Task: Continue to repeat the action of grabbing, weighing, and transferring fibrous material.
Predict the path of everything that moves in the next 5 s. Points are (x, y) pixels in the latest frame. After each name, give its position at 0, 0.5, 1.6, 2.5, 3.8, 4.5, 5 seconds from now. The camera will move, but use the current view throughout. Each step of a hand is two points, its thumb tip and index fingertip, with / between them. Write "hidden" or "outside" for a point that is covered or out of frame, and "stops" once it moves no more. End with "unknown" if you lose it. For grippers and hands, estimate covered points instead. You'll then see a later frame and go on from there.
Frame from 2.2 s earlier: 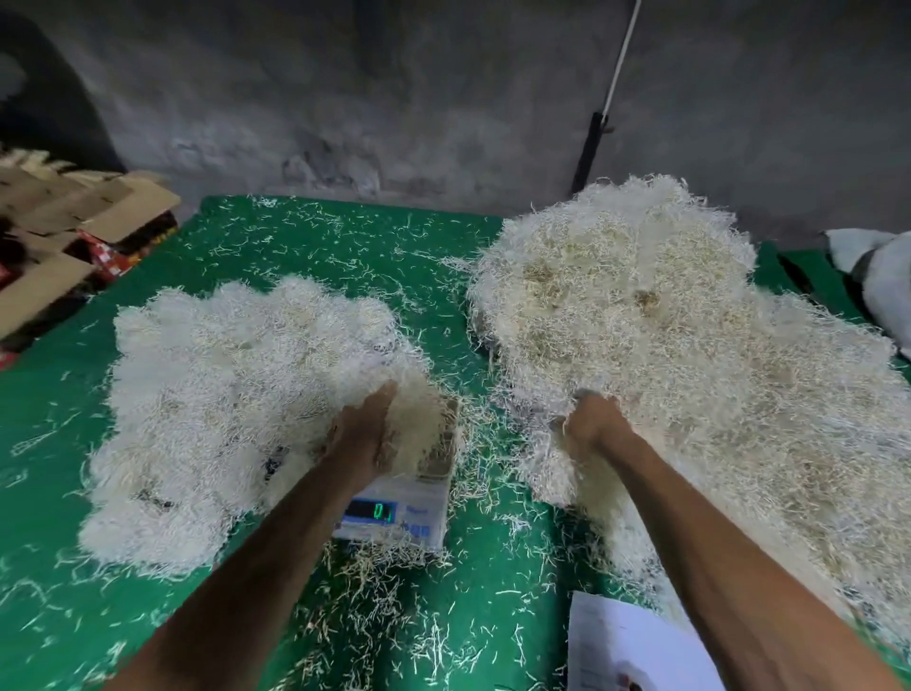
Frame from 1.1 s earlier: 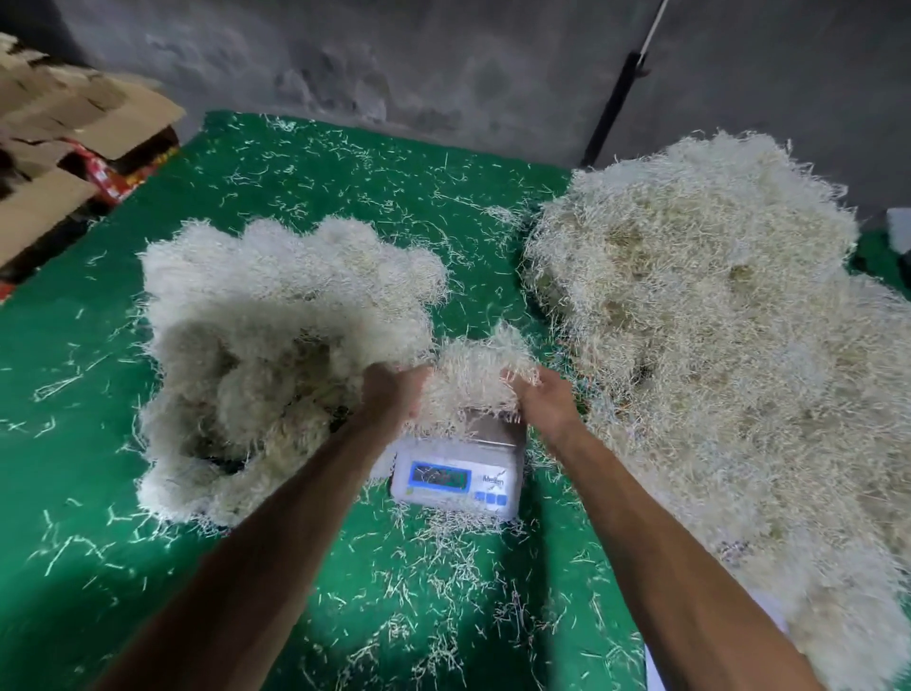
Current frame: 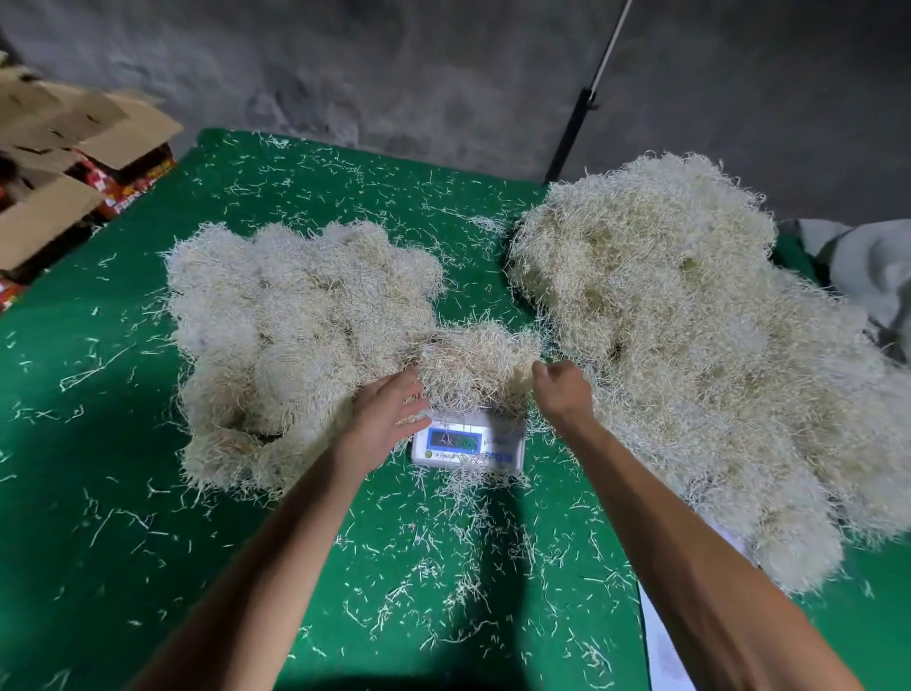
clump of pale shredded fibers: (475, 368) (478, 361) (523, 336) (485, 323) (484, 332) (483, 357) (483, 357)
left hand: (416, 369)/(415, 372) (474, 333)/(427, 321) (531, 309)/(496, 331) (476, 281)/(450, 309) (454, 321)/(449, 325) (443, 359)/(430, 346) (435, 358)/(432, 348)
right hand: (535, 361)/(536, 376) (519, 343)/(546, 338) (540, 285)/(539, 298) (586, 327)/(623, 315) (508, 334)/(509, 306) (537, 346)/(540, 338) (543, 354)/(557, 343)

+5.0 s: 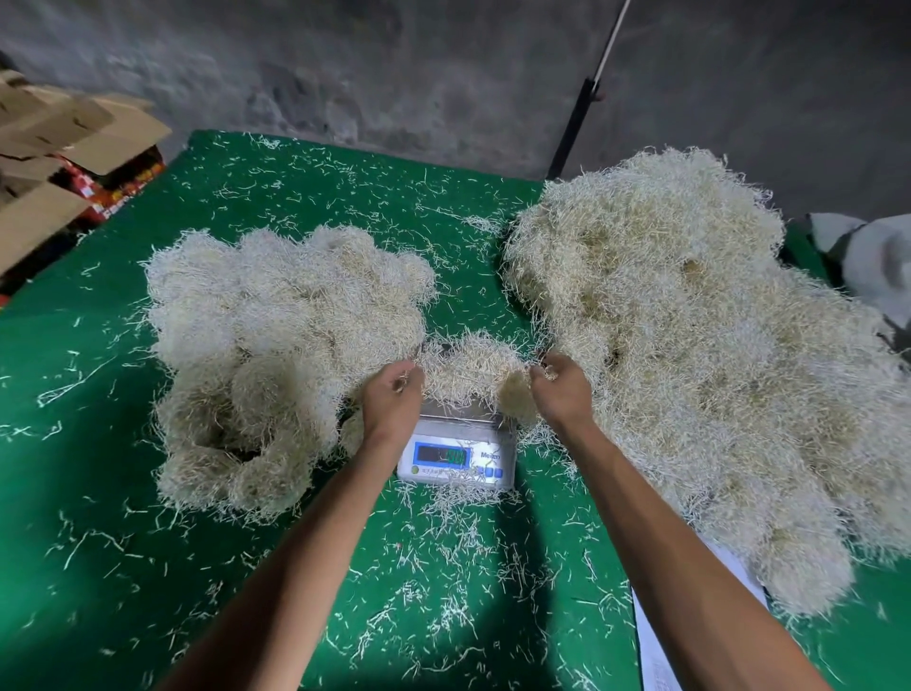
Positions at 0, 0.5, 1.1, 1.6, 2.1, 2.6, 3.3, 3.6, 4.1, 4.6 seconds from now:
clump of pale shredded fibers: (470, 370) (479, 369) (500, 373) (512, 367) (459, 372) (532, 382) (465, 376) stops
left hand: (418, 373)/(416, 362) (466, 342)/(440, 337) (512, 339)/(470, 354) (512, 332)/(483, 351) (453, 379)/(435, 356) (554, 371)/(503, 356) (454, 326)/(437, 343) (473, 353)/(436, 348) (428, 353)/(417, 362) (412, 332)/(416, 347)
right hand: (533, 366)/(549, 354) (515, 366)/(515, 363) (513, 339)/(524, 360) (529, 314)/(532, 332) (606, 300)/(596, 333) (554, 327)/(553, 334) (617, 333)/(613, 333) (487, 390)/(494, 353) (519, 365)/(512, 383) (530, 361)/(532, 357)

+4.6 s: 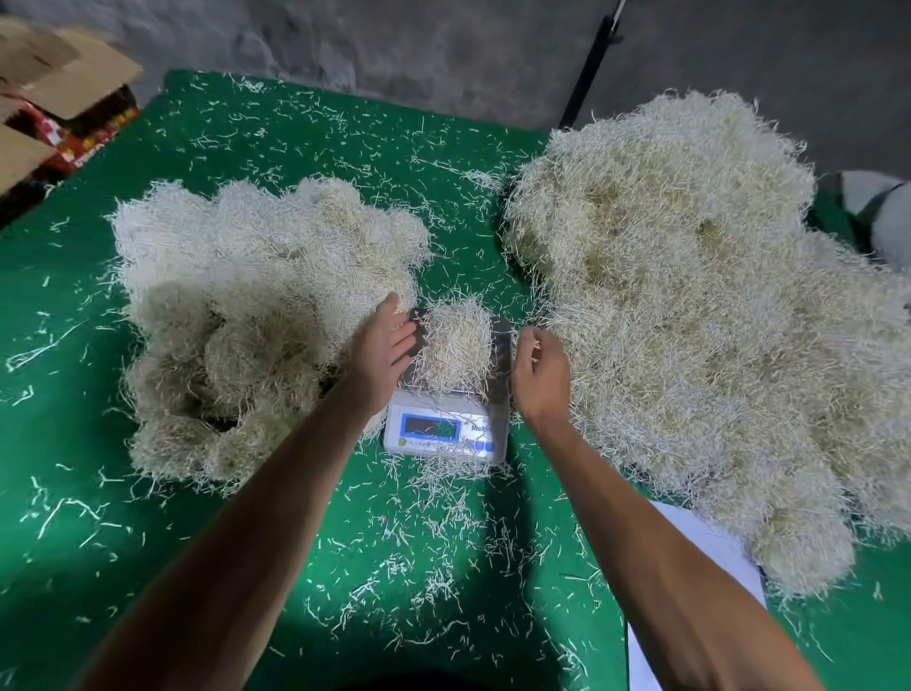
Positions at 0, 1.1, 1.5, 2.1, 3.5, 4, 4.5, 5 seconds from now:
clump of pale shredded fibers: (454, 346) (449, 316) (363, 281) (286, 260) hidden hidden hidden hidden
clump of pale shredded fibers: hidden hidden hidden hidden hidden (580, 341) (599, 301) (600, 125)
left hand: (396, 297)/(403, 314) (426, 304)/(458, 325) (354, 288)/(378, 297) (295, 267)/(333, 265) (409, 208)/(447, 259) (577, 299)/(562, 338) (583, 303)/(598, 312) (628, 132)/(588, 180)
right hand: (526, 331)/(529, 326) (432, 315)/(437, 347) (341, 296)/(338, 303) (281, 269)/(278, 232) (443, 247)/(444, 243) (568, 375)/(594, 332) (619, 298)/(605, 309) (633, 107)/(619, 112)

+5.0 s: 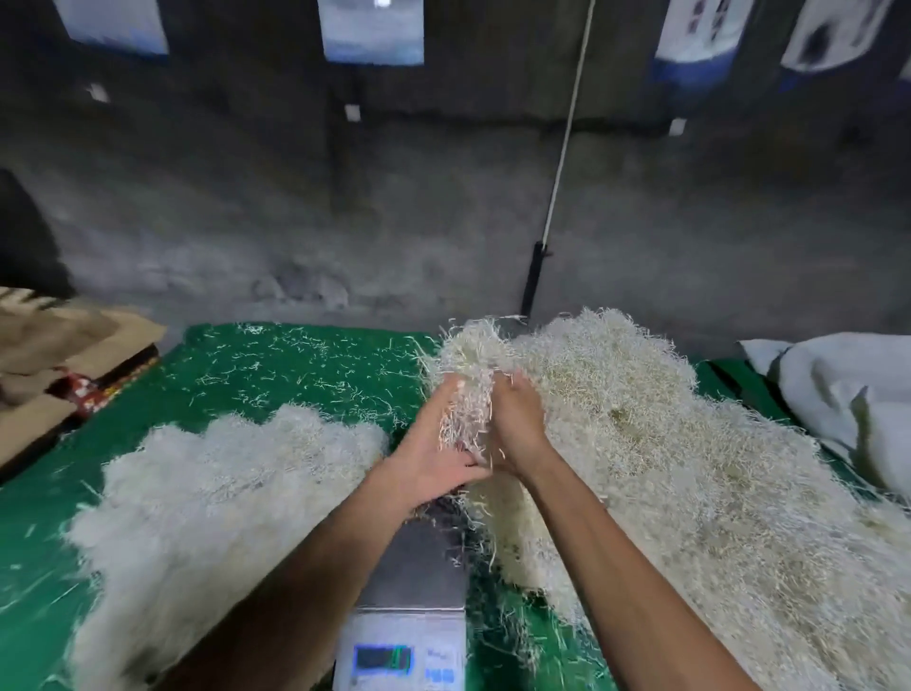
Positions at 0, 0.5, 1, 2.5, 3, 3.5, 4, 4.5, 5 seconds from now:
clump of pale shredded fibers: (470, 382) (444, 263) (501, 330) (394, 477) (411, 520) (408, 539) stops
left hand: (483, 390)/(477, 413) (425, 258)/(440, 271) (499, 320)/(478, 331) (378, 496)/(369, 469) (397, 525)/(383, 527) (354, 551)/(353, 545) outside outside outside/(372, 684)
right hand: (492, 367)/(493, 362) (482, 404)/(507, 394) (536, 348)/(546, 343) (441, 490)/(438, 495) (422, 501)/(432, 505) (453, 566)/(465, 561) outside outside outside

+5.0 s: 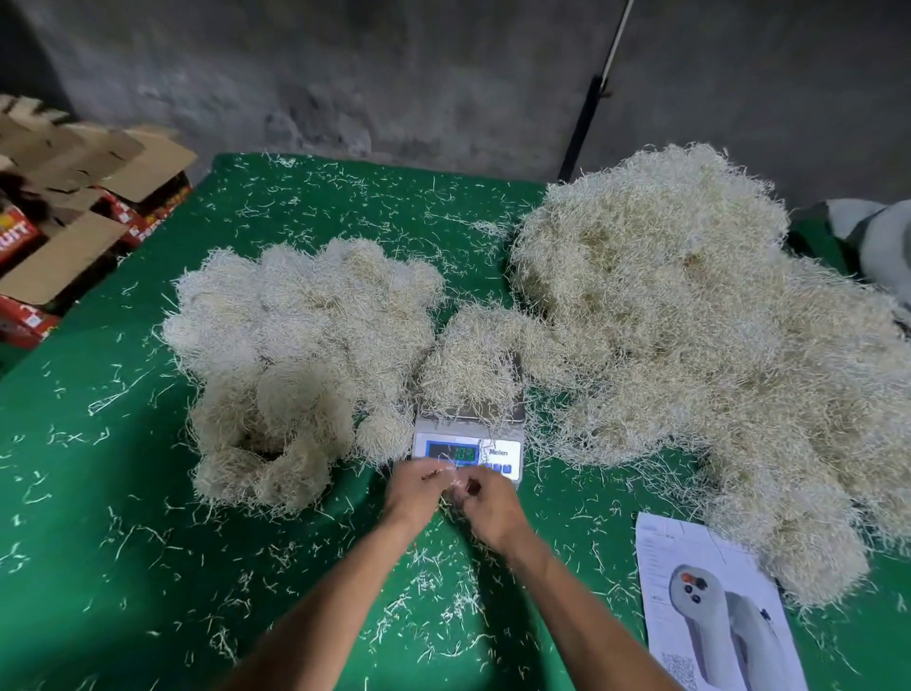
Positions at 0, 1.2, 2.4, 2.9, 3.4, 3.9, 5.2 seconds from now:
clump of pale shredded fibers: (471, 366) (419, 334) (296, 395) (286, 416) hidden hidden hidden
clump of pale shredded fibers: hidden (492, 334) (492, 334) (492, 334) (492, 334) (509, 335) (532, 180)
left hand: (454, 474)/(451, 464) (408, 318)/(423, 324) (279, 373)/(325, 372) (255, 377)/(246, 376) (453, 354)/(460, 337) (508, 348)/(513, 320) (511, 187)/(545, 211)
right hand: (455, 489)/(451, 486) (427, 322)/(412, 324) (251, 358)/(261, 328) (283, 399)/(290, 364) (471, 337)/(480, 317) (518, 354)/(518, 338) (537, 213)/(541, 172)

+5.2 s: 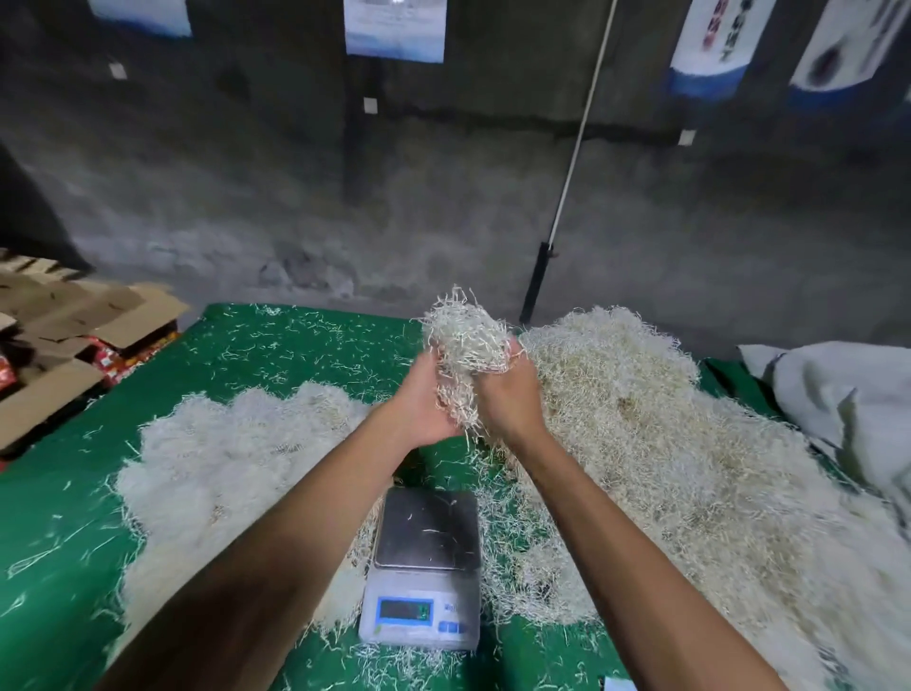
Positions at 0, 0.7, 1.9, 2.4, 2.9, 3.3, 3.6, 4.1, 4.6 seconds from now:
clump of pale shredded fibers: (464, 353) (428, 405) (440, 495) (431, 515) (431, 515) (431, 515) (431, 515) (446, 534) (474, 525)
left hand: (449, 358)/(477, 376) (392, 409)/(349, 393) (410, 490)/(396, 494) (384, 535)/(373, 525) (372, 573)/(371, 571) (360, 559)/(366, 566) (393, 522)/(371, 495) (467, 525)/(463, 499) (486, 492)/(480, 490)
right hand: (470, 379)/(470, 348) (490, 423)/(499, 403) unknown

